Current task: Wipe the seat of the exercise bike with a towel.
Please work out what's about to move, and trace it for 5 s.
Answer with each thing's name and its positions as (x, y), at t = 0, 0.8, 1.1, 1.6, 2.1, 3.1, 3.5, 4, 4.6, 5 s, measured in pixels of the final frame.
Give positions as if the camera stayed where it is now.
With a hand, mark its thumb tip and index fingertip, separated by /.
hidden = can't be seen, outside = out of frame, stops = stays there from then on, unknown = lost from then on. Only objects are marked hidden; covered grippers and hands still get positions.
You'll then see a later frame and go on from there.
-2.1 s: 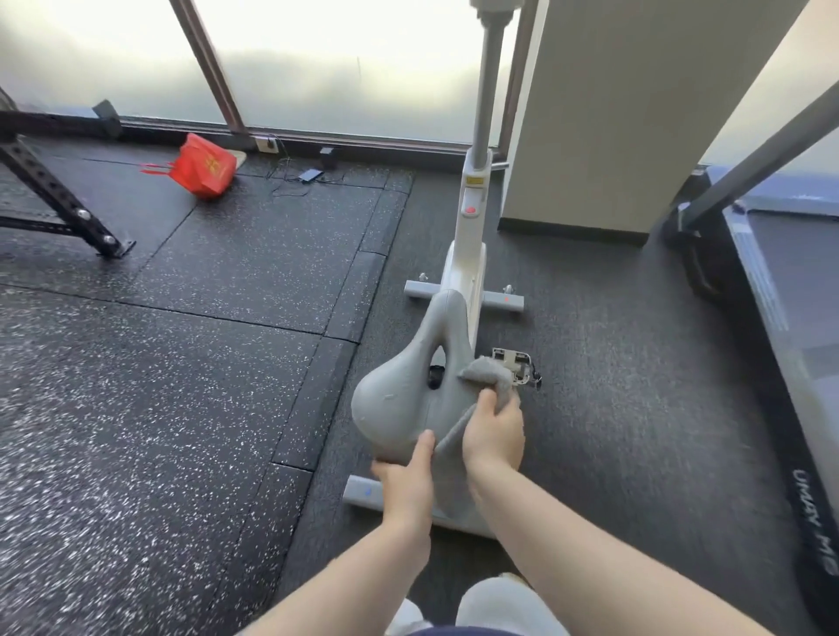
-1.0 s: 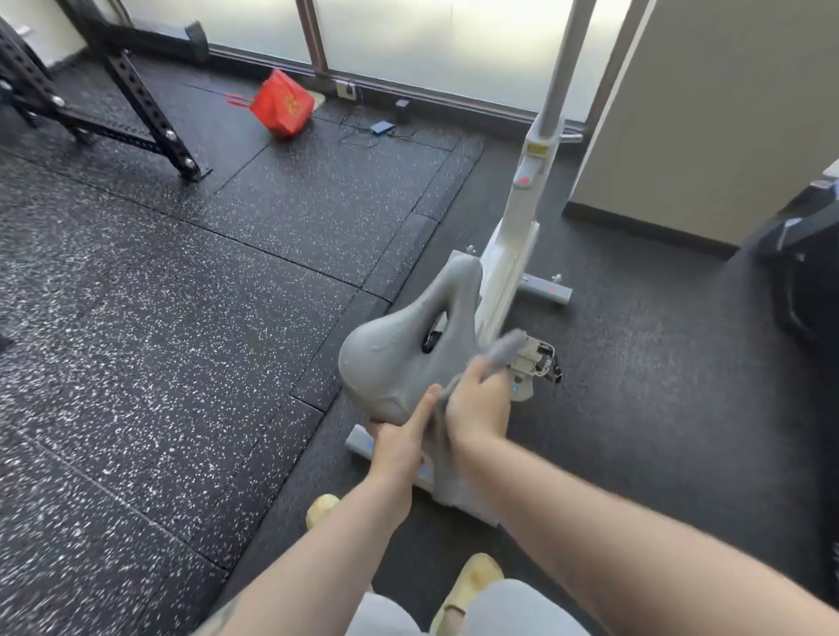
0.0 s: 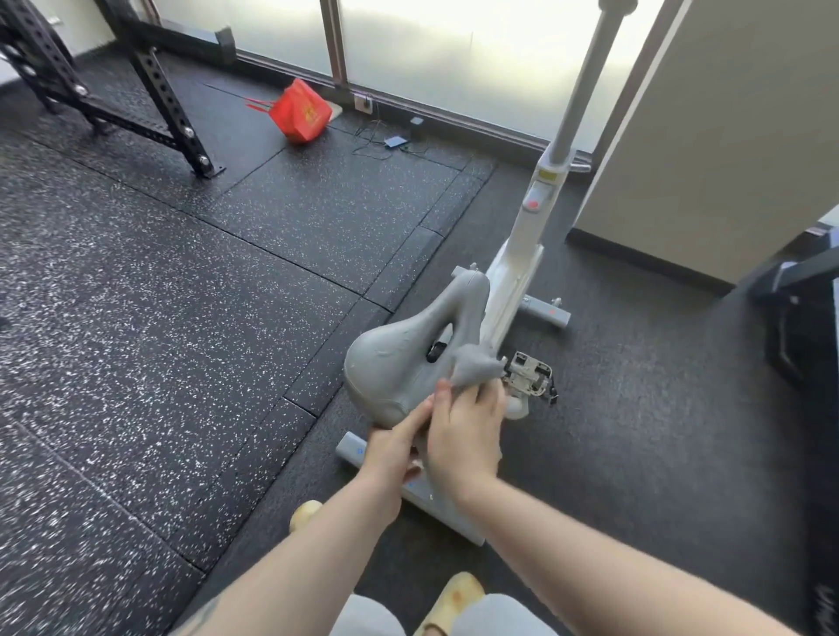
gray towel: (469, 380) (451, 358) (443, 367) (449, 369) (455, 383) (459, 358) (456, 361) (456, 350) (460, 336) (456, 313)
left hand: (441, 400)/(437, 417) (405, 424)/(402, 416) (385, 394)/(413, 403) (423, 379)/(416, 399) (412, 384)/(375, 411) (441, 373)/(391, 414) (443, 374)/(358, 413) (450, 405)/(435, 364) (453, 368)/(443, 363) (454, 372)/(444, 365)
right hand: (446, 377)/(470, 366) (417, 401)/(430, 397) (401, 424)/(418, 406) (412, 422)/(421, 379) (409, 412)/(431, 359) (454, 364)/(485, 350) (474, 337)/(479, 314) (478, 321)/(466, 338) (490, 289)/(474, 316) (476, 289)/(475, 297)

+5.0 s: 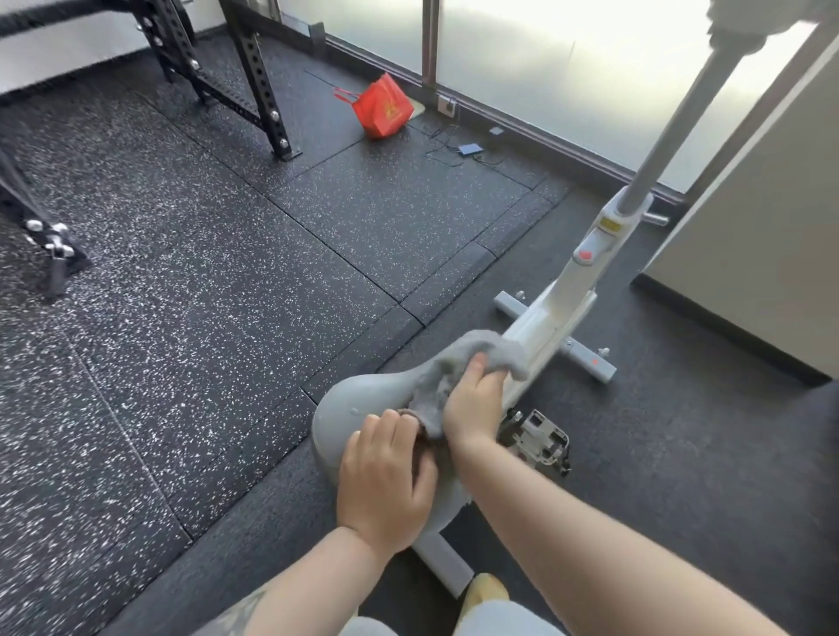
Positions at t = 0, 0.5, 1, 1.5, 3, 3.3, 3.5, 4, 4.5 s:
gray towel: (456, 374) (458, 349) (436, 371) (430, 423) hidden (454, 468) (444, 453) (444, 458) (412, 465)
left hand: (425, 452)/(417, 441) (427, 446)/(422, 434) (420, 456)/(423, 443) (394, 507)/(401, 468) (379, 488)/(405, 457) (397, 471)/(408, 449) (388, 476)/(360, 425) (321, 466)/(305, 434) (305, 424)/(329, 417)
right hand: (482, 355)/(483, 358) (463, 331)/(466, 330) (427, 372)/(432, 359) (434, 409)/(469, 380) unknown

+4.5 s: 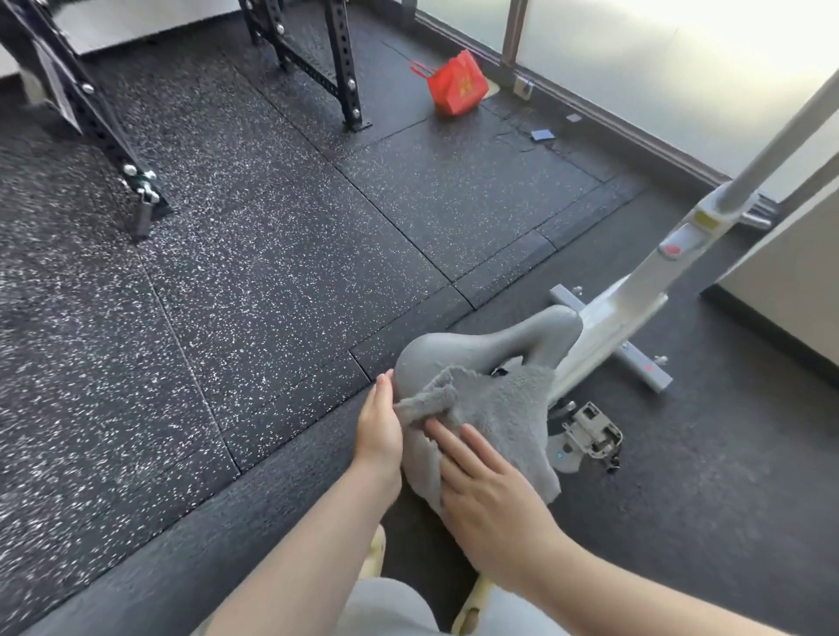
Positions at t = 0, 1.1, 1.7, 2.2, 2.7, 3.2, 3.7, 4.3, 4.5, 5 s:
gray towel: (482, 424) (473, 394) (474, 394) (472, 386) (466, 383) (474, 384) (477, 380) (490, 375) (482, 374) (480, 382)
left hand: (388, 368)/(405, 368) (404, 335)/(424, 352) (389, 342)/(422, 348) (396, 339)/(422, 349) (401, 351)/(426, 356) (406, 329)/(441, 334) (407, 332)/(441, 346) (412, 335)/(447, 351) (406, 331)/(438, 350) (400, 329)/(439, 347)
right hand: (446, 506)/(427, 463) (421, 431)/(445, 378) (406, 404)/(448, 374) (456, 350)/(504, 326) (382, 403)/(398, 373) (417, 329)/(440, 307) (394, 386)/(414, 364) (416, 352)/(433, 343) (399, 364)/(409, 341) (422, 344)/(438, 324)

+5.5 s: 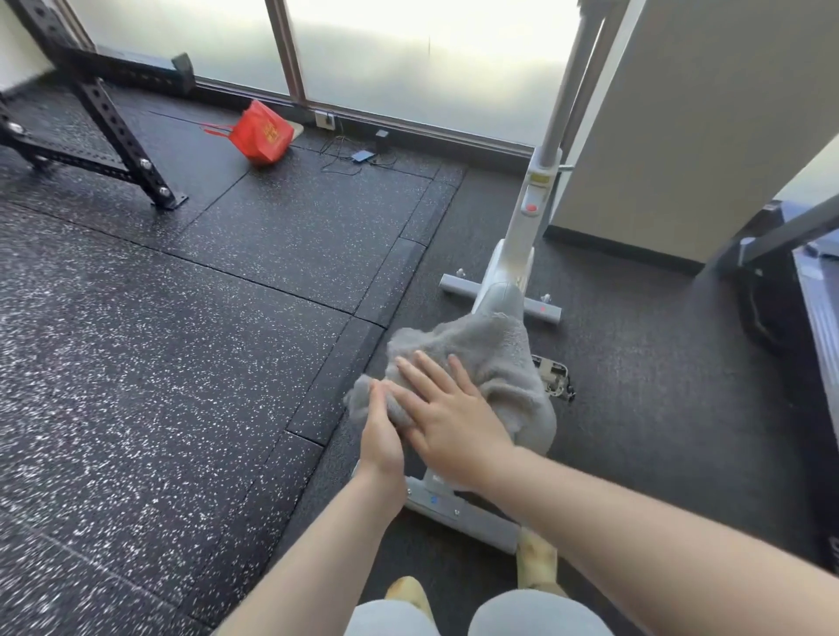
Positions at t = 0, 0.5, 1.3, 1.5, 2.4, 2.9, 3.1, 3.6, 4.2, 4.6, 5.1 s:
gray towel: (465, 380) (464, 364) (464, 364) (476, 377) (497, 361) (499, 358) (502, 354) (499, 362) (481, 386) (471, 379) (516, 401)
left hand: (380, 377)/(411, 375) (383, 372)/(422, 370) (375, 374)/(415, 372) (380, 376)/(428, 381) (471, 381)/(423, 339) (456, 378)/(425, 341) (460, 383)/(417, 344) (448, 384)/(419, 345) (392, 367)/(408, 350) (388, 349)/(414, 343) (458, 384)/(484, 369)
right hand: (401, 423)/(389, 392) (410, 358)/(408, 350) (418, 355)/(422, 335) (451, 442)/(460, 393) (499, 373)/(492, 348) (488, 376)/(488, 367) (496, 372)/(492, 339) (478, 380)/(481, 365) (437, 403)/(444, 367) (414, 369)/(413, 343) (479, 444)/(495, 395)

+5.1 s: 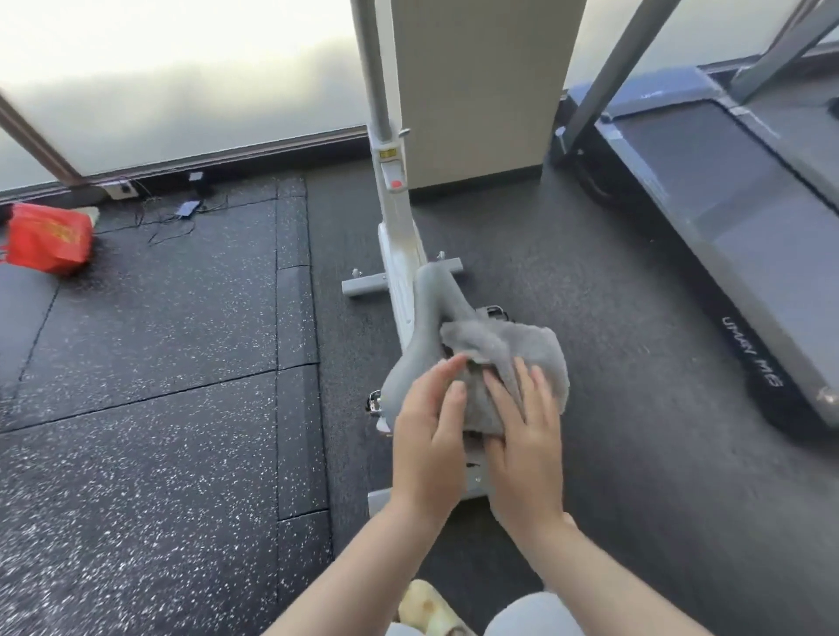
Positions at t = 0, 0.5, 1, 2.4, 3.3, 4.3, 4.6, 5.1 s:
gray towel: (505, 367) (527, 388) (537, 367) (498, 316) (434, 277) (413, 291) (414, 302) (434, 298)
left hand: (456, 386)/(466, 357) (497, 363)/(499, 336) (489, 342)/(457, 313) (455, 298)/(424, 292) (440, 334)/(419, 326) (440, 331)/(421, 323) (428, 350)/(418, 330) (397, 381)/(390, 376)
right hand: (497, 424)/(483, 372) (540, 380)/(527, 343) (536, 384)/(508, 336) (486, 334)/(461, 307) (443, 286)/(413, 275) (404, 289)/(393, 295) (401, 292)/(407, 299) (393, 345)/(407, 355)

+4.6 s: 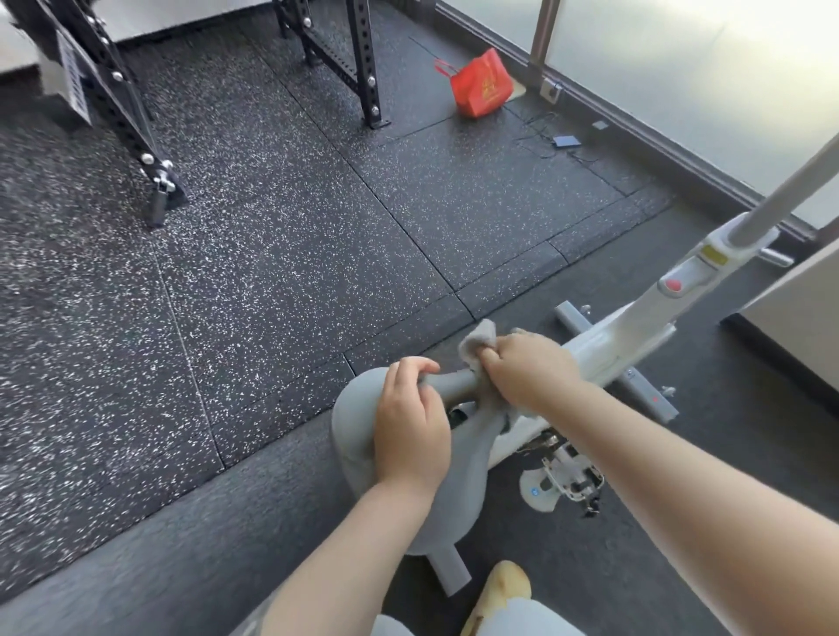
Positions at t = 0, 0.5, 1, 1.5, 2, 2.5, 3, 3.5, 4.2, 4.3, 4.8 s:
gray towel: (492, 361) (491, 377) (498, 368) (461, 379) (479, 368) (462, 378) (493, 371) (497, 369) (502, 361) (512, 357) (488, 430)
left hand: (421, 392)/(437, 373) (379, 374)/(393, 368) (368, 369)/(389, 365) (358, 354)/(377, 355) (358, 360)/(376, 364) (356, 361)/(374, 365) (379, 372)/(392, 361) (433, 395)/(450, 367) (434, 401)/(445, 378) (434, 398)/(447, 376) (411, 427)/(434, 383)
right hand: (489, 341)/(496, 354) (412, 355)/(428, 377) (462, 357)/(471, 369) (389, 361)/(393, 351) (429, 367)/(454, 379) (403, 364)/(416, 380) (459, 353)/(468, 375) (465, 383)/(487, 347) (472, 373)/(522, 349) (497, 357)/(545, 342) (464, 430)/(504, 431)

